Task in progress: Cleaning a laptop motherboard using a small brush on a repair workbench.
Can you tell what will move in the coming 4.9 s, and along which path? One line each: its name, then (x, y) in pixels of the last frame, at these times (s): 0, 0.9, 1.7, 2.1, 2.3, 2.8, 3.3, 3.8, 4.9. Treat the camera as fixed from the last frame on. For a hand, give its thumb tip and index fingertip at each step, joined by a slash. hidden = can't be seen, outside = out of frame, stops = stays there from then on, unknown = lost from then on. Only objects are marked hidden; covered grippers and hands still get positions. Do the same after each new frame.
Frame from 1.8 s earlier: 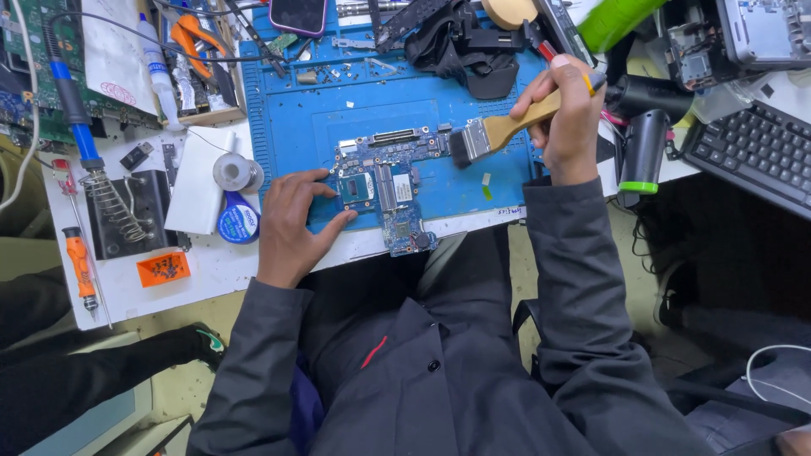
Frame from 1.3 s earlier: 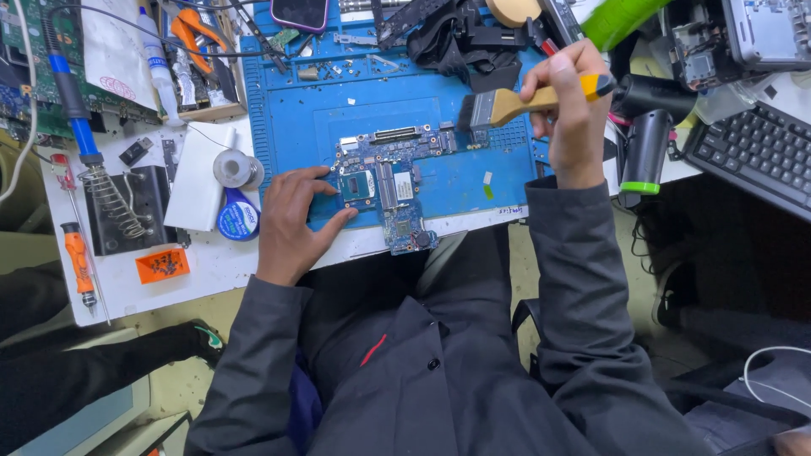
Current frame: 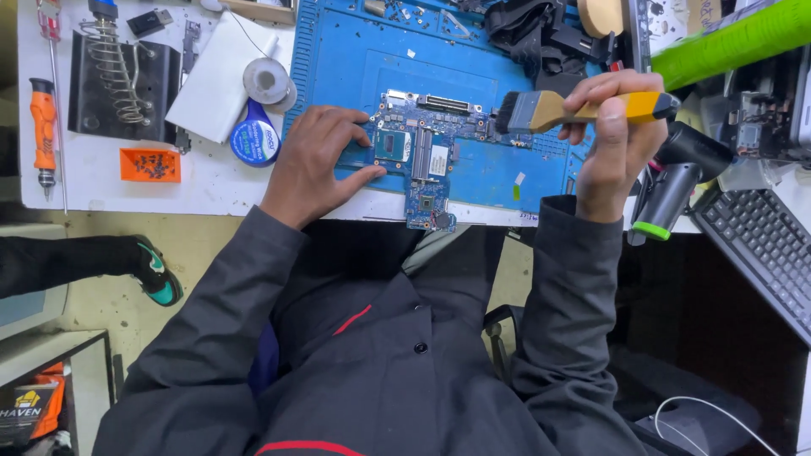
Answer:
wooden paintbrush with yellow handle and black bristles: (578, 110) (562, 85) (539, 113) (544, 111) (547, 106) (532, 116) (521, 121) (512, 123) (520, 100)
right hand: (610, 99)/(589, 98) (588, 97)/(567, 62) (549, 104)/(553, 109) (557, 97)/(561, 102) (564, 89)/(566, 97) (533, 97)/(544, 104) (512, 98)/(523, 107) (506, 104)/(515, 112) (501, 95)/(511, 93)

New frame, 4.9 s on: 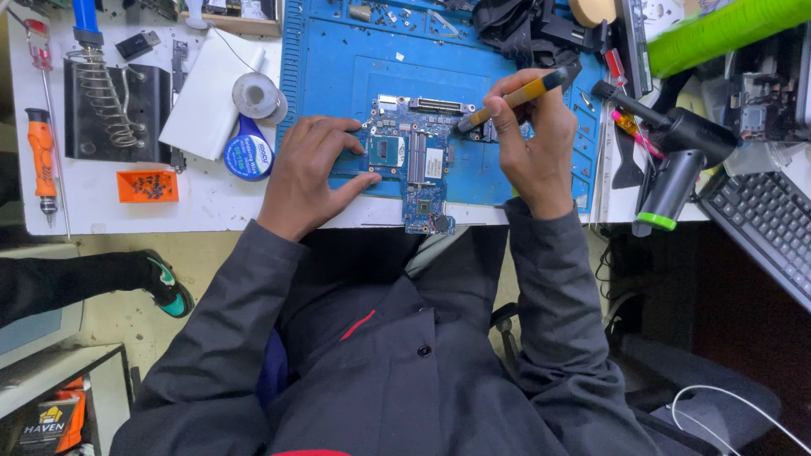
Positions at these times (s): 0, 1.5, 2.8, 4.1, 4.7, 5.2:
wooden paintbrush with yellow handle and black bristles: (512, 100) (542, 106) (459, 119) (475, 98) (459, 138) (449, 130)
right hand: (492, 96)/(502, 92) (518, 94)/(534, 101) (450, 121)/(454, 116) (473, 85)/(476, 87) (451, 147)/(452, 129) (454, 130)/(452, 122)

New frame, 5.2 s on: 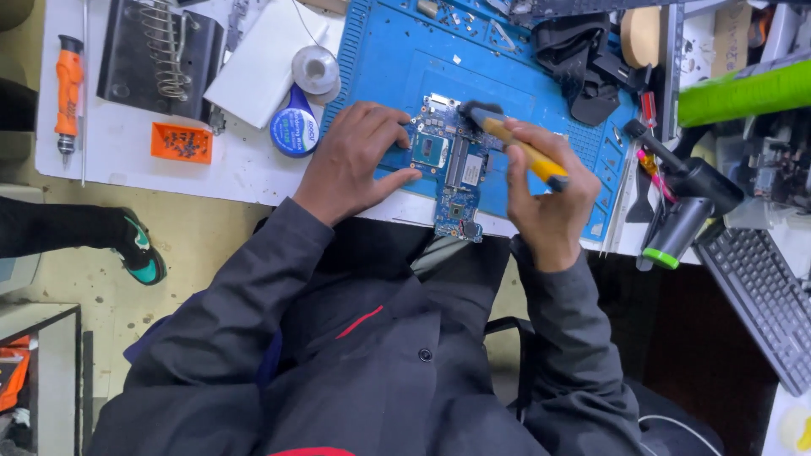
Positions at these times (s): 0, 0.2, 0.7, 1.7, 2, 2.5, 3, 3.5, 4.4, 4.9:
wooden paintbrush with yellow handle and black bristles: (511, 142) (507, 141) (578, 109) (603, 118) (563, 114) (581, 122) (554, 118) (578, 108) (565, 114) (562, 181)
right hand: (516, 142)/(515, 134) (510, 137)/(508, 131) (620, 95)/(597, 104) (639, 107)/(624, 109) (593, 102)/(585, 104) (612, 106)/(600, 111) (581, 107)/(577, 108) (611, 109)/(599, 107) (599, 121)/(590, 110) (584, 201)/(587, 178)

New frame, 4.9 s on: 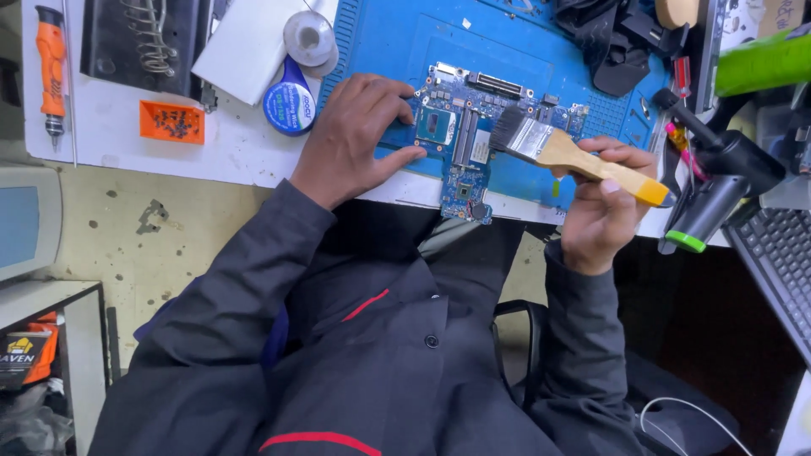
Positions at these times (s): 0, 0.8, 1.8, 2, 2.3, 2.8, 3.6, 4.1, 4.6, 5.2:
wooden paintbrush with yellow handle and black bristles: (580, 161) (551, 165) (552, 167) (548, 153) (551, 163) (555, 158) (581, 179) (568, 203) (537, 216) (506, 243)
right hand: (604, 184)/(609, 157) (585, 178)/(578, 159) (585, 184)/(579, 161) (582, 178)/(576, 158) (583, 184)/(575, 163) (585, 178)/(583, 157) (593, 192)/(597, 172) (588, 203)/(586, 188) (532, 233)/(550, 211) (519, 239)/(530, 223)

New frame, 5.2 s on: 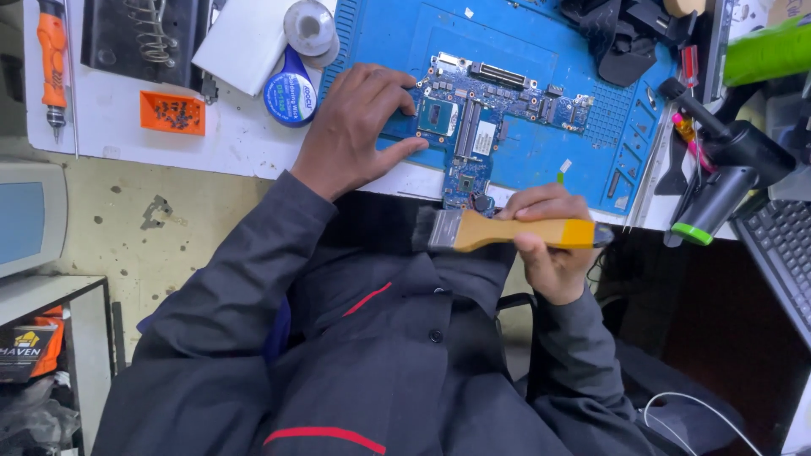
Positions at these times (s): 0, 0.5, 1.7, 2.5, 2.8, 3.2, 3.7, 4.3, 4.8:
wooden paintbrush with yellow handle and black bristles: (509, 232) (504, 218) (514, 236) (533, 233) (515, 220) (575, 224) (566, 223) (576, 232) (576, 227)
right hand: (522, 227)/(533, 211) (516, 225)/(520, 208) (535, 236)/(531, 218) (563, 243)/(545, 220) (533, 239)/(526, 218) (586, 217)/(579, 208) (574, 232)/(566, 213) (584, 234)/(579, 218) (586, 217)/(584, 208)

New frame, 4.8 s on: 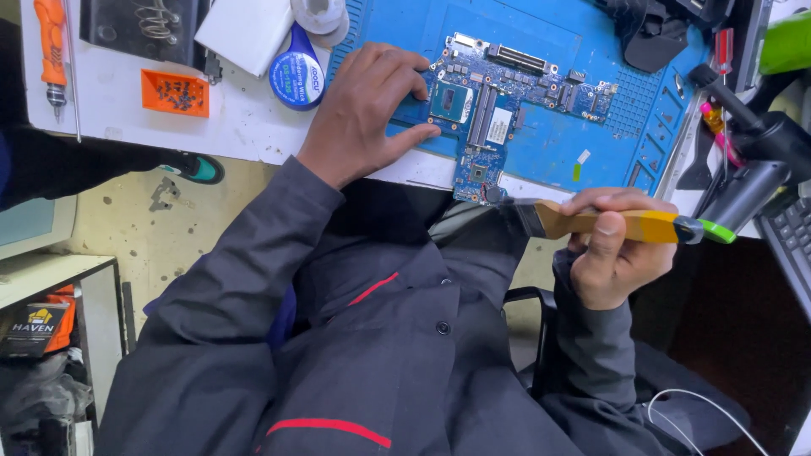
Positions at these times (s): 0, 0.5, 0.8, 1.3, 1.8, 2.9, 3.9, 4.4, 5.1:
wooden paintbrush with yellow handle and black bristles: (596, 223) (584, 225) (581, 206) (626, 206) (559, 128) (414, 84) (431, 94) (463, 59) (526, 93)
left hand: (437, 126)/(417, 99) (436, 126)/(418, 98) (437, 126)/(417, 98) (443, 125)/(426, 74) (428, 102)/(417, 43) (367, 157)/(357, 139) (367, 156)/(355, 141) (372, 156)/(358, 141) (370, 157)/(360, 148)
right hand: (607, 213)/(605, 202) (598, 205)/(586, 202) (593, 201)/(607, 190) (665, 192)/(646, 179) (576, 130)/(577, 107) (406, 51)/(418, 50) (458, 82)/(446, 116) (484, 50)/(469, 90) (536, 83)/(525, 122)

